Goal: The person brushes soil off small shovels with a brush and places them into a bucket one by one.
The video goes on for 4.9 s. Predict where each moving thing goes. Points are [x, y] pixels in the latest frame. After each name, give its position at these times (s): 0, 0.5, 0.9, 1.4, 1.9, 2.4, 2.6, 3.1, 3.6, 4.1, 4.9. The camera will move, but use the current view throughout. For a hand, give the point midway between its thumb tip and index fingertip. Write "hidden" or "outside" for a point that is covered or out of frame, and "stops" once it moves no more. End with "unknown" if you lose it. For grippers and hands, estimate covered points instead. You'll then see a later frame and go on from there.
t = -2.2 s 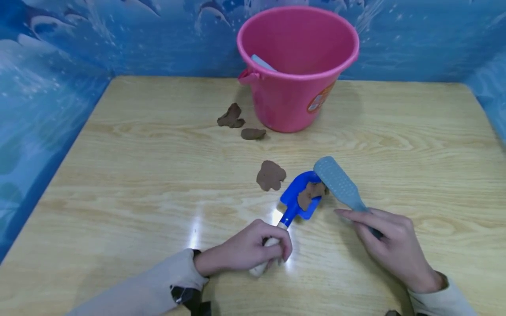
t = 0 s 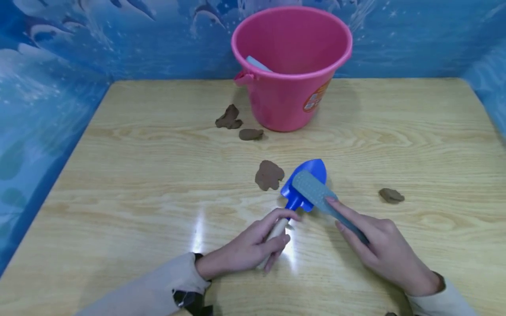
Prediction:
small blue shovel with wooden handle: [295, 202] [294, 201] [291, 200] [279, 193] [292, 206] [290, 203] stops
light blue brush: [327, 203] [349, 185] [339, 189] [341, 191] [349, 184] [348, 182] [316, 211] [324, 201] [343, 187] [325, 199] [363, 180]
left hand: [295, 232] [287, 217] [286, 220] [283, 222] [289, 230] [288, 228] stops
right hand: [338, 214] [351, 202] [344, 204] [346, 212] [349, 207] [346, 208] [331, 224] [333, 220] [344, 208] [333, 217] [365, 189]

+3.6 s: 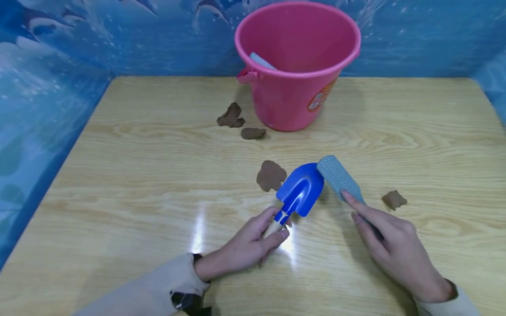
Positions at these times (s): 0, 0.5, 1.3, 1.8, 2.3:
small blue shovel with wooden handle: [291, 205] [290, 205] [291, 206] [329, 95] [303, 46]
light blue brush: [348, 190] [329, 203] [368, 183] [363, 188] [364, 192]
left hand: [290, 231] [289, 229] [289, 228] [300, 121] [281, 52]
right hand: [349, 213] [336, 221] [371, 193] [367, 196] [366, 200]

